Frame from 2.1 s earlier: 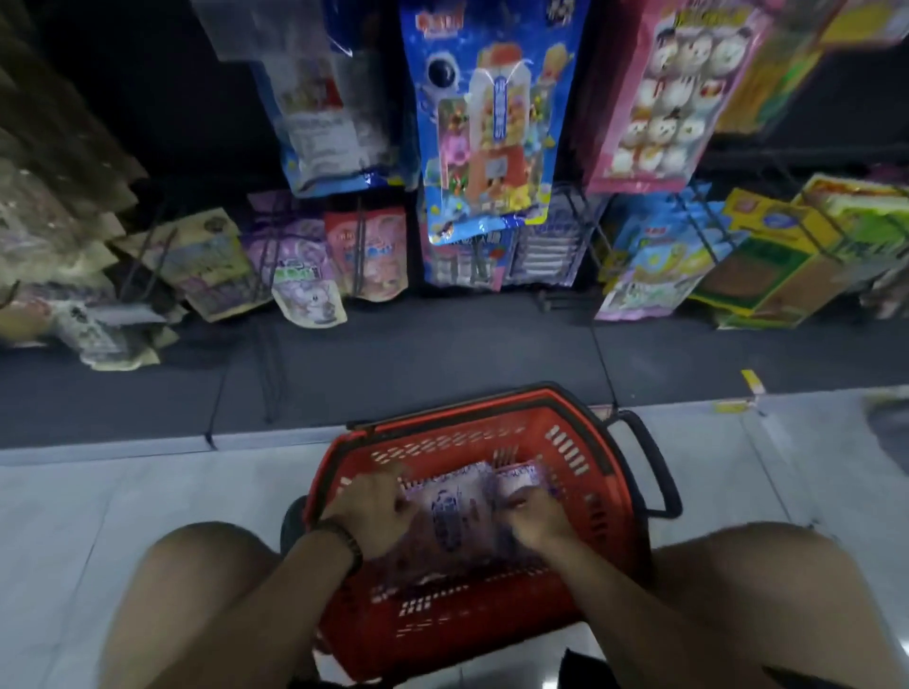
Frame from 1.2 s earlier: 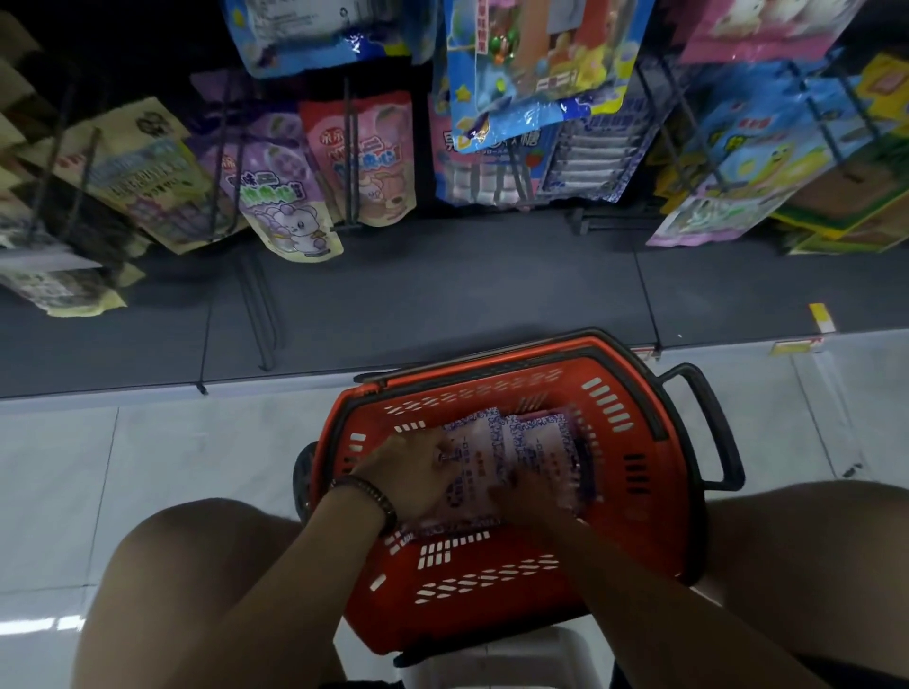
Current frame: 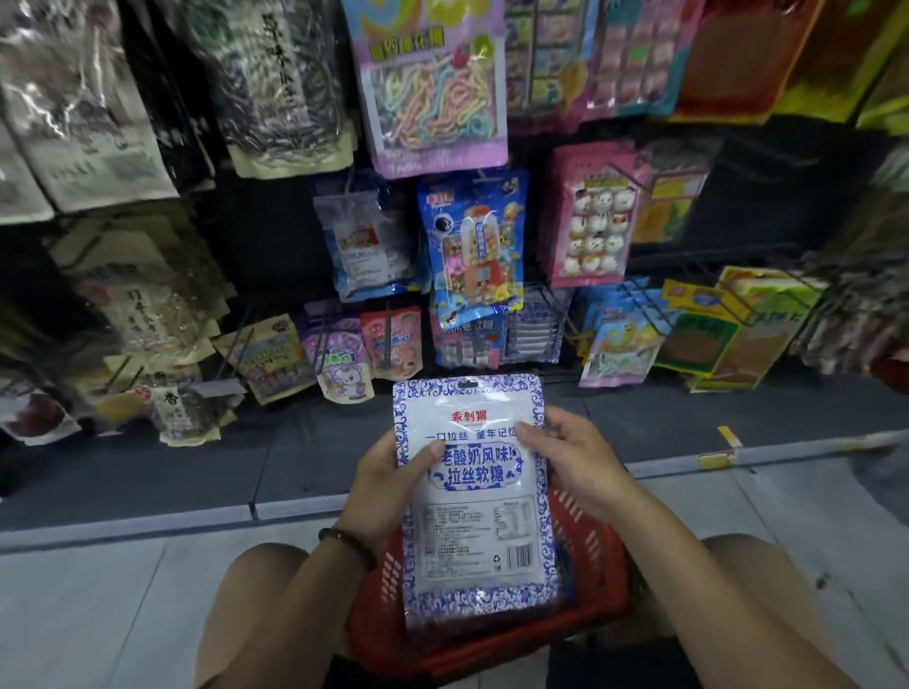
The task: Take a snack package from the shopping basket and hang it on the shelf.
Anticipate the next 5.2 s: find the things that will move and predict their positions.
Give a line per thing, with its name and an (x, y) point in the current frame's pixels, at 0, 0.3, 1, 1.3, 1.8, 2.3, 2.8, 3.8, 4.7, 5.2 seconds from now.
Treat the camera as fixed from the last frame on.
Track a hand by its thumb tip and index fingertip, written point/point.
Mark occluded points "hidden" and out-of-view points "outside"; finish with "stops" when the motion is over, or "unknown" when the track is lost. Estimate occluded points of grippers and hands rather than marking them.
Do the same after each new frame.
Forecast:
blue-and-white yogurt candy packet: (474, 500) (490, 467) (497, 404) (515, 387) (572, 369) (577, 376) (563, 374) (542, 340) stops
blue-and-white yogurt candy packet: hidden (471, 557) (471, 557) (471, 557) (471, 557) (471, 557) (471, 557) (471, 557) (471, 557) (456, 582)
left hand: (440, 445)/(441, 428) (453, 410)/(431, 398) (476, 373)/(453, 364) (472, 334)/(481, 335) (536, 362)/(535, 373) (550, 359)/(552, 368) (538, 341)/(516, 350) (519, 315)/(505, 334) (450, 501)/(453, 501) (442, 509)/(439, 514)
right hand: (513, 429)/(506, 417) (536, 406)/(531, 388) (531, 363)/(540, 340) (549, 357)/(565, 308) (602, 359)/(617, 342) (585, 368)/(599, 350) (576, 357)/(593, 332) (547, 372)/(551, 370) (505, 528)/(506, 533) (491, 580)/(507, 581)

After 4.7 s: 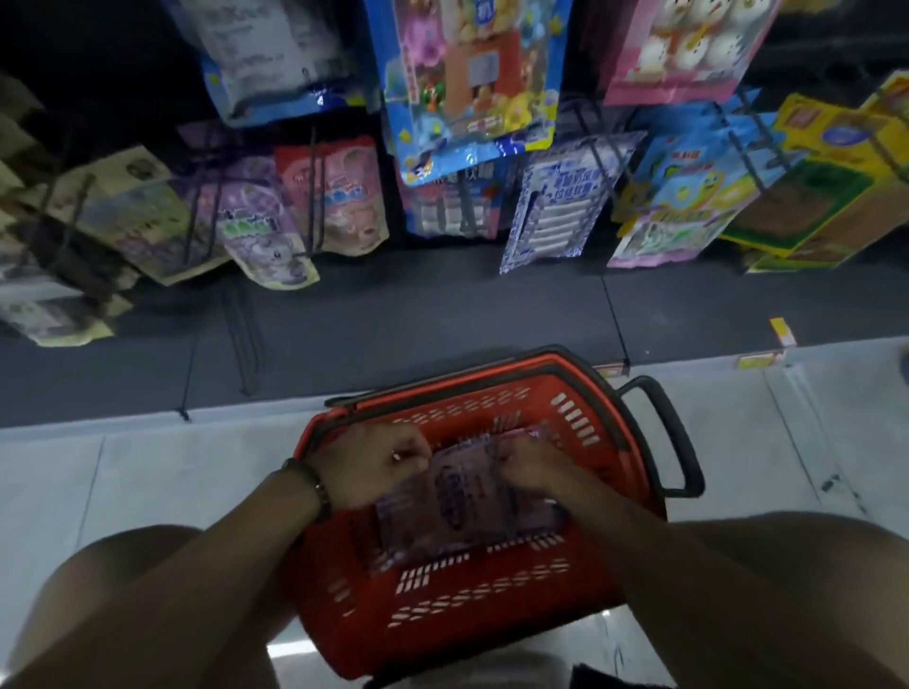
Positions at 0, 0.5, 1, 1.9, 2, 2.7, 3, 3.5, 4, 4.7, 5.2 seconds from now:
blue-and-white yogurt candy packet: (443, 504) (436, 499) (443, 485) (489, 447) (490, 432) (494, 415) (509, 381) (572, 308) (585, 282) (577, 250) (572, 223)
left hand: (422, 461)/(427, 457) (413, 460)/(410, 458) (401, 474)/(399, 442) (455, 479)/(437, 427) (462, 466)/(411, 396) (436, 411)/(445, 355) (448, 360)/(443, 287) (554, 289)/(562, 273) (584, 254)/(581, 267) (562, 201)/(537, 226) (553, 166)/(514, 189)
right hand: (496, 467)/(496, 466) (476, 512)/(493, 507) (484, 479)/(480, 476) (588, 414)/(581, 386) (592, 404)/(582, 375) (591, 379)/(654, 264) (596, 375)/(688, 229) (625, 316)/(698, 217) (628, 272)/(669, 239) (604, 256)/(645, 219) (566, 275)/(575, 258)

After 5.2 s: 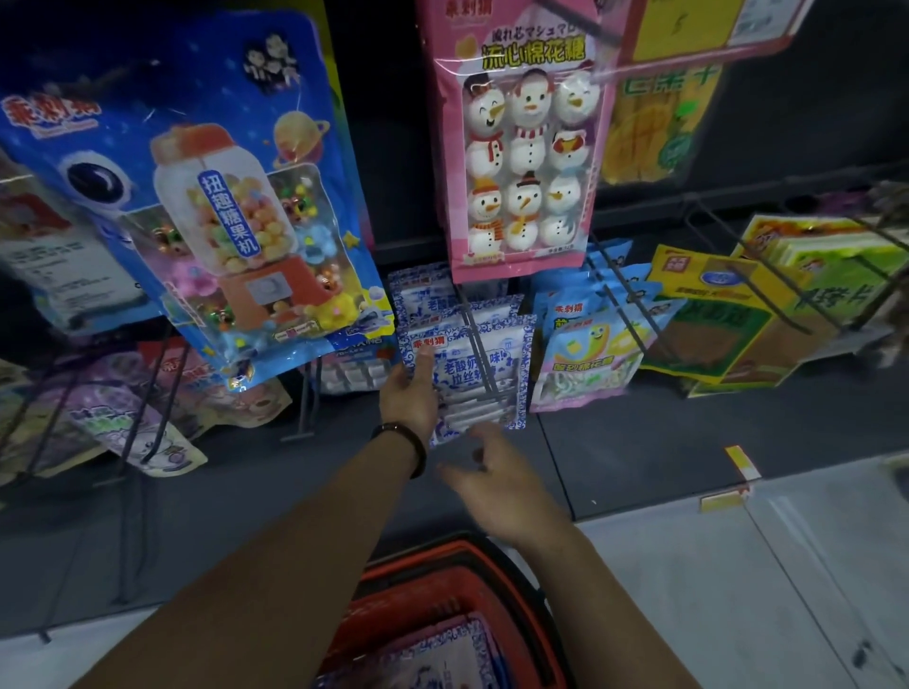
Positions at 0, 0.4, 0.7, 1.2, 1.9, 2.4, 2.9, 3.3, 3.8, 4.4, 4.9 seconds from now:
blue-and-white yogurt candy packet: (419, 662) (419, 662) (419, 662) (419, 662) outside outside outside outside (289, 672) (318, 671) (406, 516)
left hand: (421, 338)/(400, 353) (412, 447)/(410, 449) outside outside outside outside outside outside outside outside (232, 573)/(213, 594)
right hand: (436, 461)/(461, 428) (430, 527)/(434, 524) (387, 650)/(401, 660) outside/(450, 654) outside outside outside outside outside outside (430, 556)/(522, 463)

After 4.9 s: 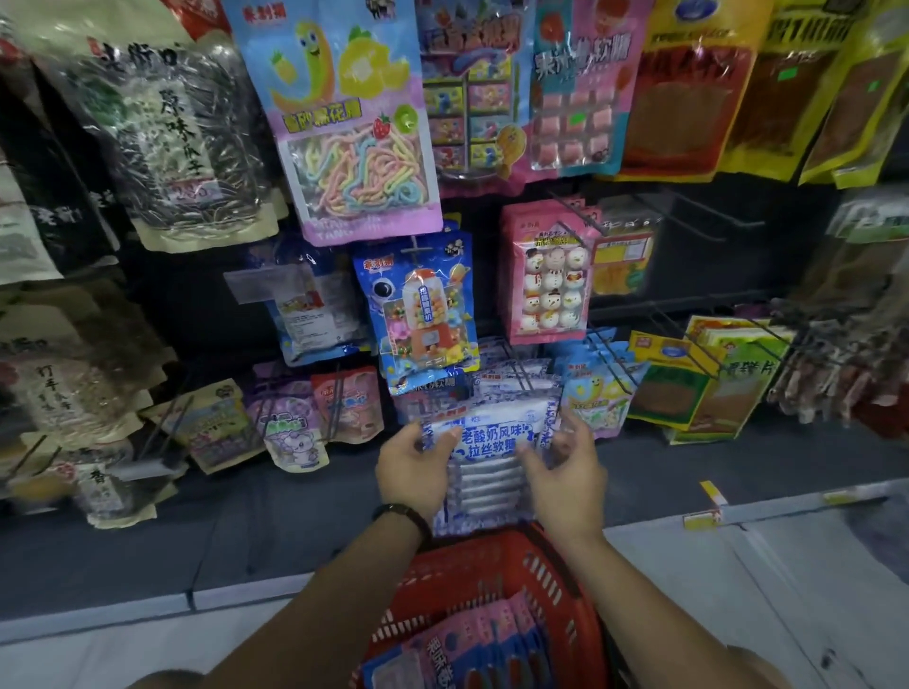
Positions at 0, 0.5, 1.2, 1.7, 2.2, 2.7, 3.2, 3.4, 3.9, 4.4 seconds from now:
blue-and-white yogurt candy packet: (490, 463) (525, 452) (522, 437) (517, 423) (514, 416) stops
pink-and-blue fruit roll candy packet: (423, 662) (423, 662) (423, 662) (423, 662) (423, 662) (423, 662) (423, 662) outside outside (438, 637)
left hand: (456, 426)/(438, 445) (505, 433)/(505, 438) (503, 408)/(505, 416) (494, 388)/(486, 411) (483, 427)/(470, 424) (401, 606)/(400, 606) (412, 610)/(408, 609) (421, 597)/(416, 597) (408, 604)/(399, 607) (409, 592)/(412, 583)
right hand: (521, 440)/(558, 408) (557, 440)/(572, 433) (540, 417)/(568, 393) (526, 433)/(538, 415) (508, 467)/(506, 466) (471, 594)/(472, 603) (466, 664)/(485, 658) (467, 664)/(494, 655) (456, 673)/(460, 667) (449, 596)/(452, 603)

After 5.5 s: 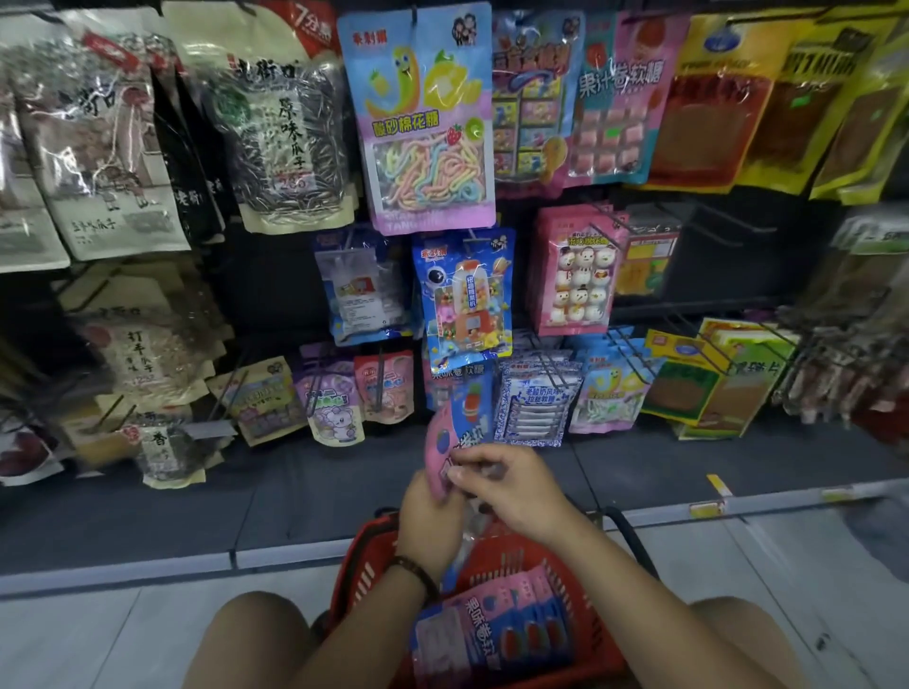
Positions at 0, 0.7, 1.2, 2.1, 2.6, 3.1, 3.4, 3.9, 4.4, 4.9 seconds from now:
pink-and-blue fruit roll candy packet: (457, 476) (477, 434) (474, 433) (472, 411) (473, 408) (472, 396) (463, 395) stops
pink-and-blue fruit roll candy packet: (472, 635) (472, 635) (472, 635) (472, 635) (472, 635) (472, 635) (472, 635) (472, 635) (467, 630) (461, 609)
left hand: (466, 480)/(471, 460) (450, 427)/(453, 418) (451, 432)/(446, 437) (443, 395)/(449, 403) (442, 392)/(447, 400) (439, 378)/(433, 383) (434, 411)/(427, 417) (455, 555)/(453, 554) (465, 564)/(459, 567) (442, 572)/(438, 539)
right hand: (448, 474)/(448, 457) (521, 409)/(514, 417) (502, 407)/(498, 411) (496, 386)/(500, 411) (497, 387)/(496, 405) (484, 417)/(488, 413) (483, 457)/(483, 458) (507, 574)/(510, 577) (500, 620)/(514, 621) (487, 591)/(479, 587)

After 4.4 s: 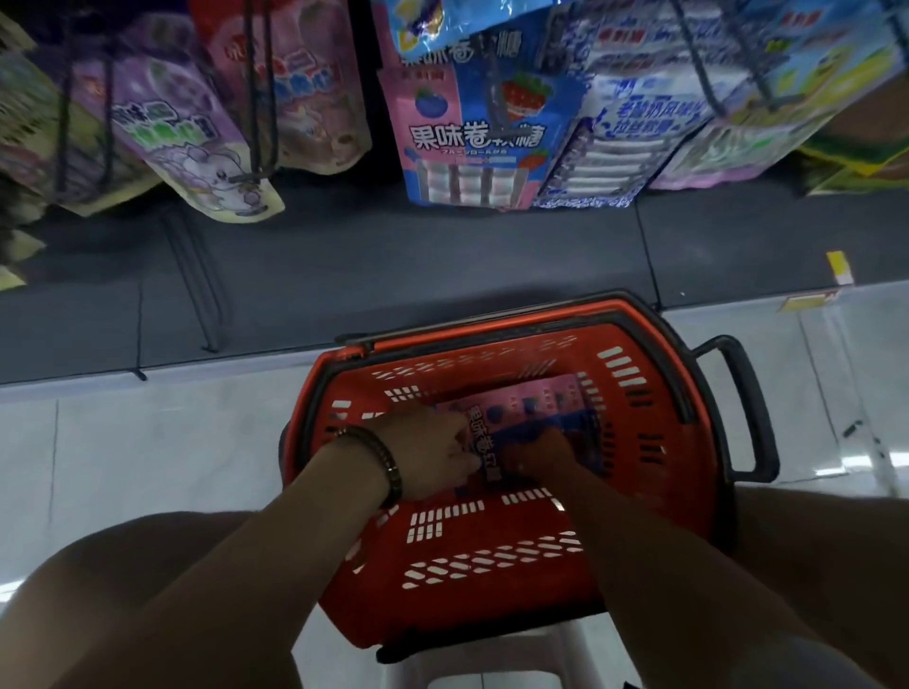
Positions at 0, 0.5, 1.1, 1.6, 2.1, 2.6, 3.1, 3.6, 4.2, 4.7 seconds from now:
pink-and-blue fruit roll candy packet: (469, 448) (463, 442) (504, 515) (547, 531) (552, 527) (564, 348) (507, 248) (494, 200) (482, 160) (486, 160)
left hand: (479, 455)/(466, 444) (441, 454)/(431, 391) (443, 480)/(448, 468) (458, 577)/(318, 534) (453, 542)/(487, 525) (442, 342)/(458, 336) (433, 204)/(459, 208) (423, 151)/(451, 176) (416, 122)/(440, 149) (490, 334)/(467, 342)
right hand: (512, 450)/(528, 442) (505, 451)/(491, 440) (604, 474)/(590, 430) (677, 499)/(670, 508) (659, 488)/(698, 473) (735, 245)/(767, 303) (588, 197)/(570, 191) (571, 144)/(558, 161) (541, 147)/(567, 125) (541, 309)/(537, 321)

